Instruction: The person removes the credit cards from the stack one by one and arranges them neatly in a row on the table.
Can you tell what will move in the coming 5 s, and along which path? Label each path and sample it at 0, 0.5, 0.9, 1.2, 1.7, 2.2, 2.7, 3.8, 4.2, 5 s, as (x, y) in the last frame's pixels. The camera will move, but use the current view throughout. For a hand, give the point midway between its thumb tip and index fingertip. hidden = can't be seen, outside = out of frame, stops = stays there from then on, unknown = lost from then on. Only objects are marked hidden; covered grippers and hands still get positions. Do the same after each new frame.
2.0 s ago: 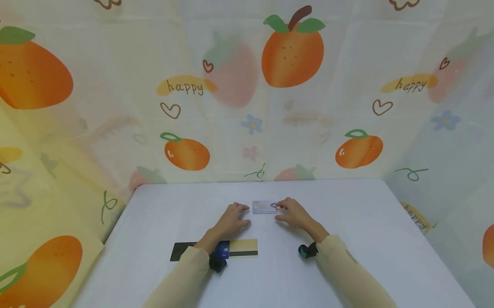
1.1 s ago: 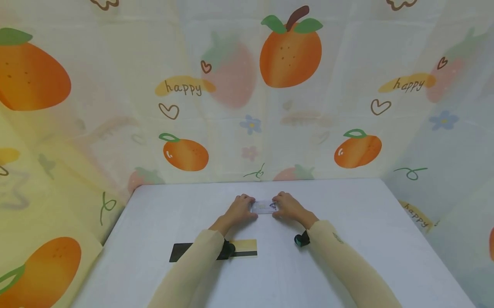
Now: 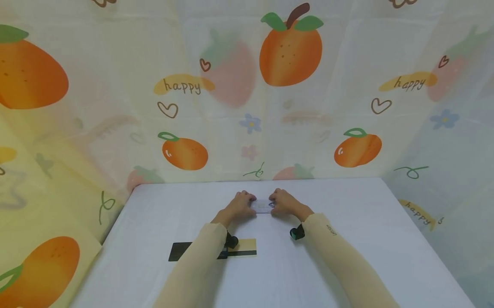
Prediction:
white card with a dark illustration: (263, 206) (264, 205) (263, 208) (264, 211) (265, 219) (265, 223) (267, 226) (271, 239) (271, 242) (271, 246)
left hand: (252, 206) (252, 205) (250, 208) (251, 212) (252, 219) (254, 224) (255, 229) (259, 238) (260, 243) (259, 245)
right hand: (266, 206) (266, 205) (265, 208) (267, 212) (268, 218) (268, 224) (270, 228) (273, 239) (274, 243) (273, 245)

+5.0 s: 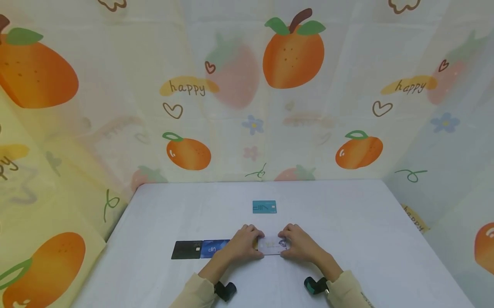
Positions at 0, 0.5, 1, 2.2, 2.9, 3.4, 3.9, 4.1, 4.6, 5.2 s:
left hand: (260, 245) (260, 245) (260, 245) (259, 245) (258, 240) (254, 219) (253, 207) stops
right hand: (274, 245) (274, 245) (273, 246) (273, 245) (274, 236) (272, 220) (267, 208) stops

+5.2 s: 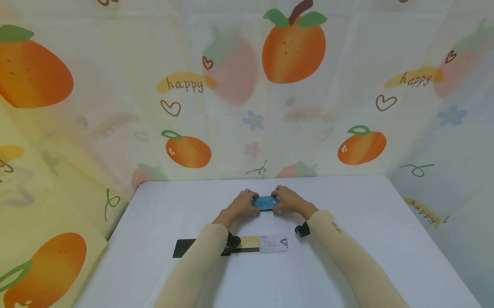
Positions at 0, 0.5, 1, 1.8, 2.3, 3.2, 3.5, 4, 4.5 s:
teal credit card: (266, 203) (265, 203) (267, 208) (270, 212) (271, 215) (277, 221) (280, 226) (287, 233) (300, 236)
left hand: (255, 203) (255, 204) (257, 208) (259, 212) (260, 216) (265, 221) (269, 225) (276, 233) (288, 237)
right hand: (268, 203) (267, 203) (269, 208) (273, 212) (275, 215) (281, 220) (283, 225) (290, 232) (302, 237)

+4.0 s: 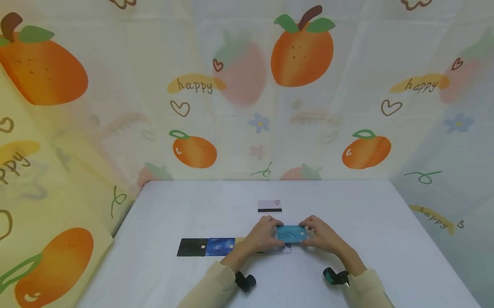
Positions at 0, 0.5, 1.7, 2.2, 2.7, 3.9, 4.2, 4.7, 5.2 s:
teal credit card: (291, 234) (304, 238) (304, 245) stops
left hand: (280, 234) (292, 239) (291, 244) (291, 243) (275, 223) (257, 203) (259, 205) stops
right hand: (294, 234) (306, 239) (308, 244) (307, 241) (300, 224) (274, 206) stops

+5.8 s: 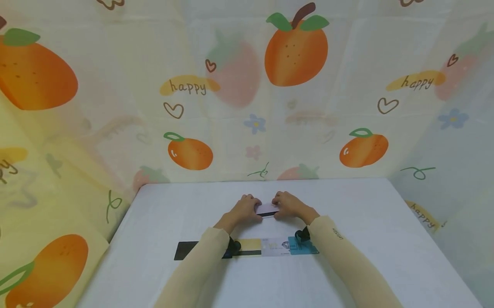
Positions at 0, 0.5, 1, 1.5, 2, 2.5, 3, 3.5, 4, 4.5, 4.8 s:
pale pink card with a black stripe: (267, 210) (268, 211) (269, 211) (270, 213) (276, 218) (280, 223) (287, 229) (297, 234) (311, 237) (323, 238) (329, 241)
left hand: (257, 211) (257, 212) (257, 212) (259, 214) (264, 220) (267, 225) (273, 229) (284, 234) (298, 238) (309, 240) (315, 243)
right hand: (269, 210) (270, 211) (270, 212) (272, 213) (277, 220) (281, 225) (287, 229) (298, 234) (312, 238) (324, 241) (331, 243)

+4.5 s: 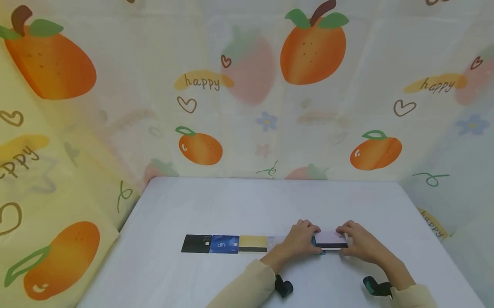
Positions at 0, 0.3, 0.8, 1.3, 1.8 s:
pale pink card with a black stripe: (331, 240) (337, 243) stops
right hand: (332, 243) (338, 245) (341, 245) (340, 247) (338, 247)

